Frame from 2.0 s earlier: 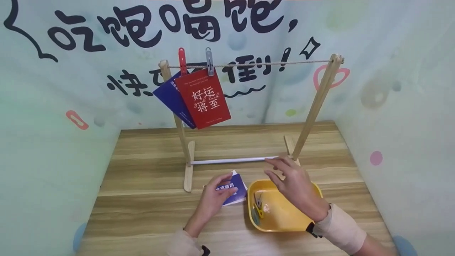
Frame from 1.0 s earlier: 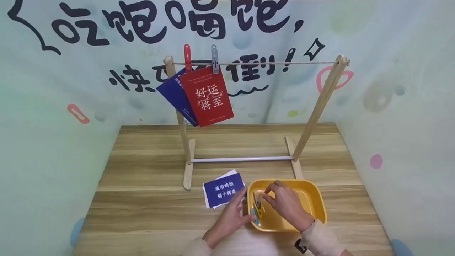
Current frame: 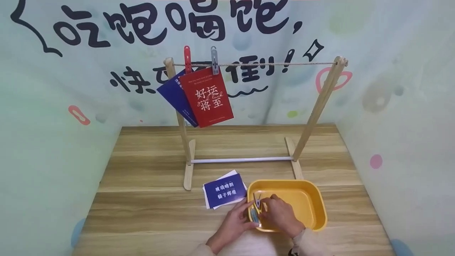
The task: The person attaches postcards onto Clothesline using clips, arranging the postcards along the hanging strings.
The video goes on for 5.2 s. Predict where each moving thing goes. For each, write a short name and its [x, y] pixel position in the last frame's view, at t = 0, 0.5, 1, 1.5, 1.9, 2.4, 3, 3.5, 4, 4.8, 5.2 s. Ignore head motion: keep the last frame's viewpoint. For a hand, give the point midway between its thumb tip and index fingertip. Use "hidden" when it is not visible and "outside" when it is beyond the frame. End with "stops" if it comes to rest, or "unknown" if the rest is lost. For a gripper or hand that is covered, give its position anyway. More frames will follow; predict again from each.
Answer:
yellow clip: [258, 211] [259, 207] hidden hidden hidden hidden hidden [267, 189] [262, 176] [248, 162] [248, 160]
left hand: [255, 207] [255, 207] [255, 207] [255, 207] [255, 207] [255, 207] [246, 202] [228, 192] [218, 181] [215, 179] [216, 183]
right hand: [259, 204] [259, 206] [259, 205] [261, 205] [263, 208] [265, 202] [266, 193] [258, 182] [254, 169] [244, 157] [243, 155]

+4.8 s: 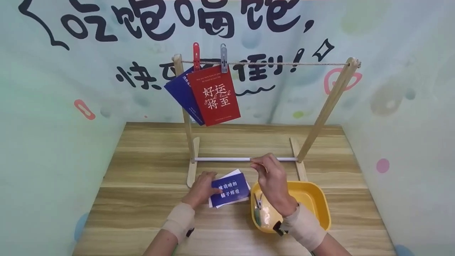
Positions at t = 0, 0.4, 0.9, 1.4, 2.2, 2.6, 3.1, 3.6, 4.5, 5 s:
blue postcard with white Chinese text: [230, 190] [230, 190] [228, 191] [227, 188] [232, 171] [233, 163] [234, 146] [234, 135] [231, 113] [229, 101]
yellow clip: [254, 162] [254, 161] [255, 163] [258, 165] [258, 157] [257, 149] [258, 130] [259, 119] [263, 89] [257, 76]
left hand: [218, 177] [219, 182] [216, 186] [215, 182] [220, 169] [221, 163] [222, 150] [222, 139] [220, 120] [219, 109]
right hand: [250, 157] [250, 155] [252, 158] [255, 159] [254, 151] [254, 141] [257, 121] [256, 106] [260, 73] [254, 59]

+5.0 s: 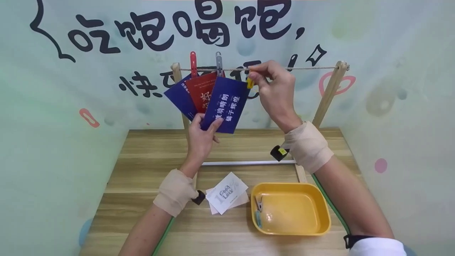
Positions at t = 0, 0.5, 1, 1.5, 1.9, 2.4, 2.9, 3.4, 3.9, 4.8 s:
yellow clip: [250, 80] [248, 65] [249, 62] [248, 67] [246, 70] [247, 70] [246, 66] stops
left hand: [216, 114] [218, 108] [221, 109] [225, 110] [226, 111] [225, 113] [221, 112] [214, 118] [215, 135] [220, 172]
right hand: [248, 65] [245, 48] [247, 44] [246, 48] [241, 51] [242, 53] [254, 53] [266, 73] [269, 107] [267, 163]

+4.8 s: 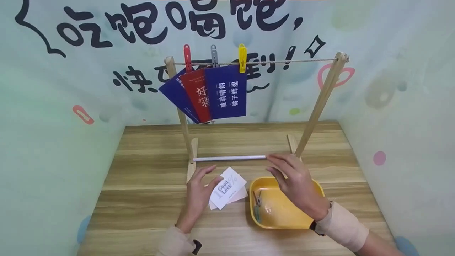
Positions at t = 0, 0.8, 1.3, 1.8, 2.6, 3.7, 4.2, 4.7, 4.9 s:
left hand: [218, 167] [219, 187] [215, 190] [215, 188] [215, 191] [235, 194] [244, 197] [251, 196] [251, 194]
right hand: [265, 159] [258, 181] [256, 183] [254, 186] [254, 186] [255, 189] stops

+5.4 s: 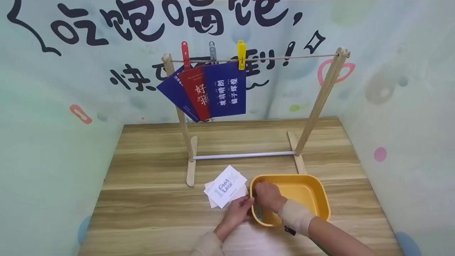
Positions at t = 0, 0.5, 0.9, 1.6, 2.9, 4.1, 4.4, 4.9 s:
gray clip: hidden hidden hidden [256, 188] [249, 163] [248, 171] [246, 173] [250, 168]
left hand: [253, 193] [254, 195] [253, 196] [248, 192] [215, 178] [213, 186] [213, 186] [220, 180]
right hand: [255, 189] [254, 191] [256, 191] [256, 183] [248, 154] [247, 165] [245, 167] [249, 161]

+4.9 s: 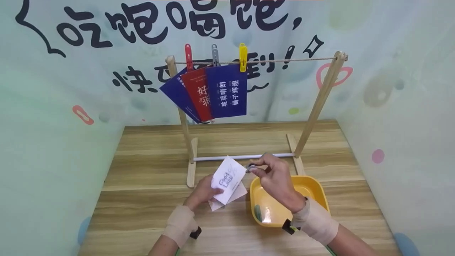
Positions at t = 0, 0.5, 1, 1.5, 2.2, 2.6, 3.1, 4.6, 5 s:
white Good Luck postcard: [227, 180] [240, 155] [249, 137] [252, 114] [255, 93] [252, 91] [256, 88] [257, 93] [257, 93]
gray clip: [250, 168] [260, 142] [260, 121] [264, 97] [274, 62] [276, 54] [274, 58] stops
left hand: [220, 181] [231, 159] [242, 139] [247, 117] [251, 100] [250, 98] [254, 97] [238, 114] [242, 123]
right hand: [250, 161] [260, 136] [262, 115] [265, 90] [273, 53] [276, 43] [273, 46] [293, 58] [296, 80]

